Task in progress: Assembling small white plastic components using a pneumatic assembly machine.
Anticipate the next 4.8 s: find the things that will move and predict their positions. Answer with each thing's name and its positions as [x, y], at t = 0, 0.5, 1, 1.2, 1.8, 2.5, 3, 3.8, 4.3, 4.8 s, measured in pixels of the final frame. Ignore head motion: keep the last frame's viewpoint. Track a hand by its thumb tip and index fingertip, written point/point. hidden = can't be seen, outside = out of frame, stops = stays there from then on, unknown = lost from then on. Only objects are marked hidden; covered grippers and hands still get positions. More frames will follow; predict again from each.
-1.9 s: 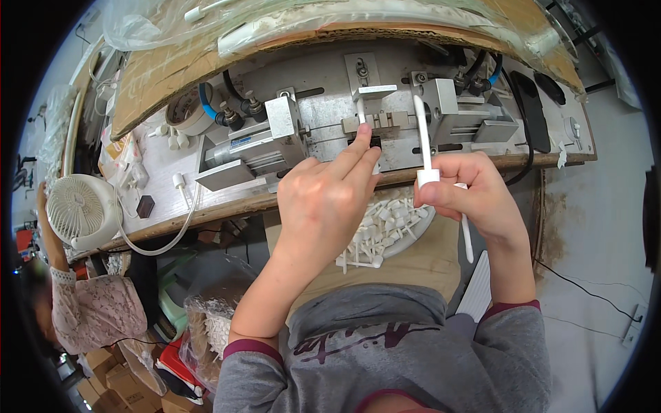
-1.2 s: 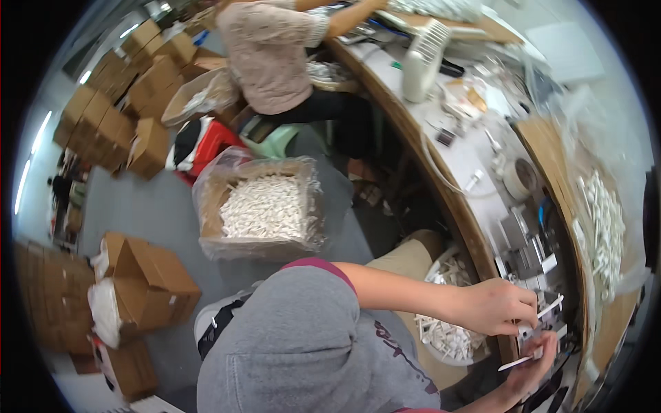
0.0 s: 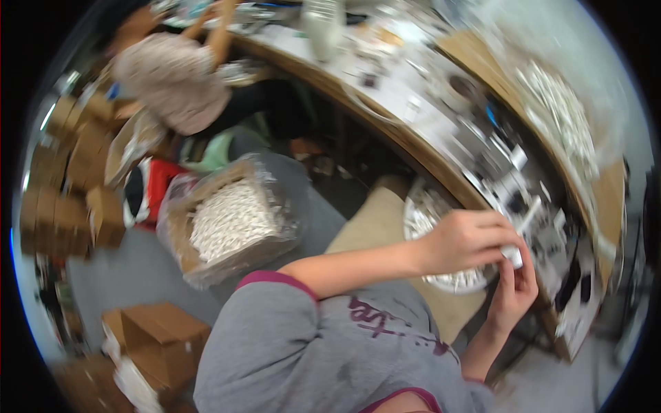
white plastic applicator cap: [522, 229] [500, 195] [512, 183] [512, 176] [521, 199] hidden hidden hidden hidden hidden
white plastic applicator cap: [513, 258] [515, 211] [522, 200] [531, 200] hidden hidden hidden hidden hidden hidden
white plastic applicator cap: hidden hidden hidden hidden hidden [576, 192] [529, 203] [528, 203] hidden hidden
white plastic applicator cap: hidden hidden hidden hidden hidden [594, 159] [580, 211] [530, 217] [521, 200] [523, 210]
white plastic applicator cap: hidden hidden hidden hidden hidden hidden [574, 225] [529, 242] [549, 246] [524, 215]
left hand: [499, 254]/[515, 239] [484, 218]/[502, 206] [499, 208]/[515, 193] [501, 204]/[516, 187] [500, 223]/[512, 214] [552, 211]/[572, 186] [510, 229]/[524, 217] [513, 239]/[531, 228] [504, 219]/[515, 213] [506, 229]/[527, 221]
right hand: [502, 261]/[517, 237] [502, 228]/[512, 216] [508, 224]/[513, 216] [528, 209]/[538, 198] [577, 157]/[576, 139] [599, 154]/[590, 150] [583, 215]/[575, 202] [524, 231]/[524, 229] [551, 245]/[542, 239] [546, 240]/[536, 235]

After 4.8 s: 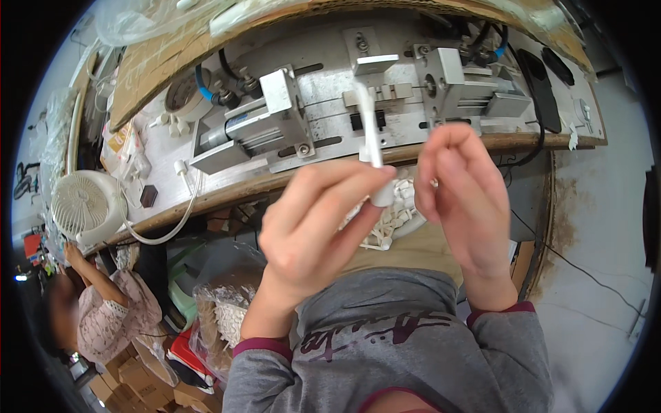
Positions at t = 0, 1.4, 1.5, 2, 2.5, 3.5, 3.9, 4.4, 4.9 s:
white plastic applicator cap: [375, 150] [432, 198] [427, 194] [429, 195] [394, 178] [366, 97] [369, 97] [359, 174] hidden
white plastic applicator cap: hidden hidden hidden hidden hidden hidden outside [368, 114] [364, 113]
left hand: [373, 195]/[382, 166] [394, 234]/[409, 217] [396, 233]/[411, 216] [396, 233]/[415, 221] [372, 222]/[385, 204] [376, 153]/[376, 128] [379, 154]/[377, 130] outside outside
right hand: [449, 153]/[423, 163] outside outside outside outside outside [409, 5]/outside [395, 166]/[387, 144] [386, 163]/[387, 140]

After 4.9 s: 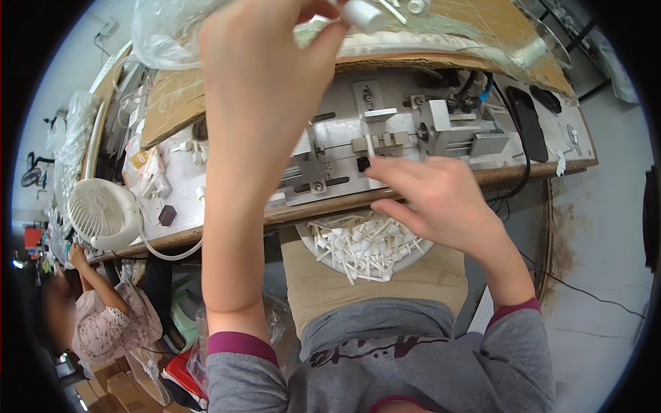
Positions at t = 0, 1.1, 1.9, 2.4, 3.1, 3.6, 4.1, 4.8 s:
white plastic applicator cap: [354, 12] [367, 168] [375, 180] [368, 180] [368, 190] [386, 185] [376, 184] [370, 180]
left hand: [346, 20]/outside [385, 213]/[375, 183] [392, 226]/[388, 199] [381, 222]/[378, 196] [380, 227]/[381, 200] [394, 228]/[395, 200] [388, 225]/[387, 197] [374, 225]/[381, 196]
right hand: [388, 198]/[390, 179] [597, 317]/[597, 330] unknown

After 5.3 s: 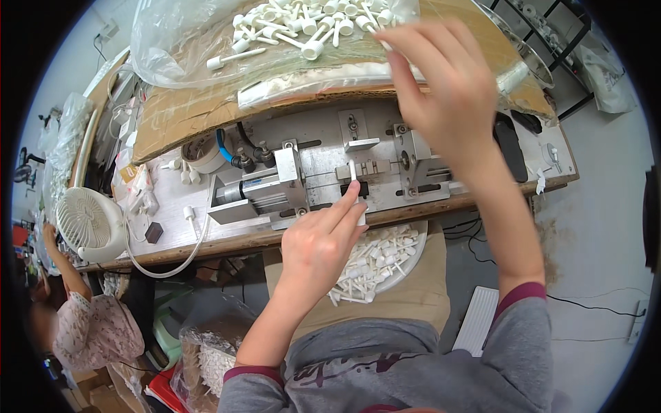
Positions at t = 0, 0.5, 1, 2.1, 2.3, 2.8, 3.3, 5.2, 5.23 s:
white plastic applicator cap: [355, 188] [354, 171] [354, 171] [353, 173] [354, 173] hidden hidden hidden hidden
white plastic applicator cap: hidden hidden outside [425, 146] [419, 156] [374, 201] [354, 171] hidden hidden
white plastic applicator cap: hidden hidden hidden [454, 135] [440, 142] [430, 157] [451, 179] [354, 176] [353, 176]
left hand: [359, 231]/[359, 207] [363, 218]/[362, 198] [362, 216]/[359, 198] [360, 216]/[362, 196] [362, 217]/[363, 196] [348, 231]/[356, 206] [358, 218]/[359, 195] [348, 54]/[335, 36] [348, 59]/[336, 40]
right hand: [397, 51]/[387, 35] [325, 35]/[312, 34] [361, 2]/outside [455, 123]/[421, 128] [449, 128]/[422, 138] [425, 156]/[395, 151] [429, 177]/[438, 161] [369, 218]/[369, 208] [369, 219]/[368, 208]

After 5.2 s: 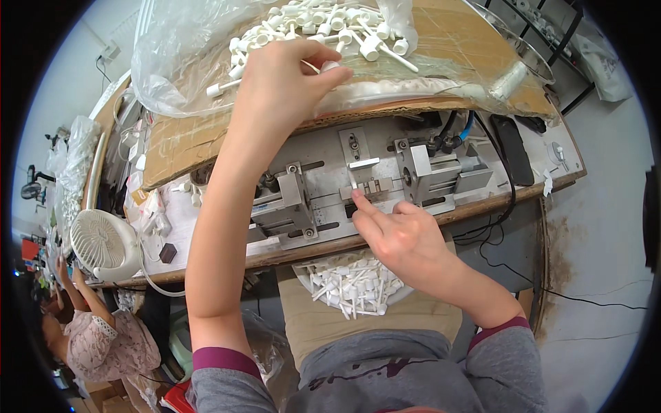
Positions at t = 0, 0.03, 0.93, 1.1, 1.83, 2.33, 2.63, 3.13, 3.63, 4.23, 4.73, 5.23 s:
white plastic applicator cap: [322, 68] [321, 70] [353, 202] [356, 190] [356, 232] hidden hidden hidden hidden hidden hidden hidden
white plastic applicator cap: hidden hidden hidden hidden [360, 151] [376, 218] [377, 236] [357, 195] [358, 201] hidden hidden hidden
white plastic applicator cap: hidden hidden [335, 51] [334, 60] [360, 125] [423, 136] [449, 150] [468, 162] [403, 239] [357, 200] [357, 202] hidden
white plastic applicator cap: hidden hidden hidden hidden [408, 113] [455, 153] [474, 187] [487, 219] [467, 208] [442, 196] [391, 215] [357, 198]
white plastic applicator cap: hidden hidden hidden hidden hidden [442, 164] [462, 178] [475, 191] [458, 192] [438, 194] [415, 233] [437, 223]
left hand: [341, 74]/[328, 56] [341, 80]/[328, 61] [360, 246]/[357, 224] [365, 234]/[365, 215] [375, 202]/[347, 149] [382, 246]/[377, 225] [378, 265]/[378, 242] [367, 233]/[362, 216] [386, 275]/[387, 228] [362, 240]/[367, 221] [384, 254]/[389, 228] [365, 241]/[362, 222]
right hand: [374, 235]/[373, 225] [374, 236]/[372, 225] [359, 47]/[355, 34] [350, 50]/[357, 42] [364, 121]/[350, 126] [425, 135]/[416, 135] [444, 156]/[446, 142] [453, 175]/[451, 153] [411, 226]/[403, 202] [421, 220]/[440, 183] [379, 246]/[403, 205] [442, 199]/[420, 212]

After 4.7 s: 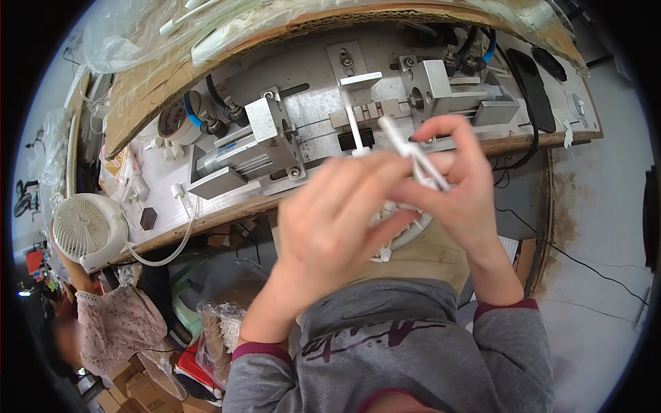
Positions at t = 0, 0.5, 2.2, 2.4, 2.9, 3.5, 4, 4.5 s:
white plastic applicator cap: [401, 147] [355, 126] hidden hidden hidden hidden hidden hidden
white plastic applicator cap: [432, 171] [462, 161] [354, 116] [371, 148] hidden hidden hidden hidden
white plastic applicator cap: hidden hidden hidden outside [367, 157] [354, 117] hidden hidden
white plastic applicator cap: hidden hidden hidden hidden [397, 153] [434, 132] [359, 156] [353, 118]
white plastic applicator cap: hidden hidden hidden hidden [415, 102] [466, 104] [479, 97] [514, 138]
white plastic applicator cap: hidden hidden hidden hidden [442, 174] [465, 159] [462, 135] [455, 138]
left hand: [391, 197]/[399, 164] [366, 180]/[362, 156] [367, 169]/[364, 148] [387, 194]/[383, 164] [362, 218]/[351, 164] [366, 172]/[365, 147] [375, 207]/[367, 172] [363, 174]/[362, 146]
right hand: [385, 187]/[416, 134] [470, 130]/[439, 144] outside outside [393, 132]/[369, 106] [465, 95]/[441, 92] [470, 88]/[446, 74] [465, 116]/[478, 89]

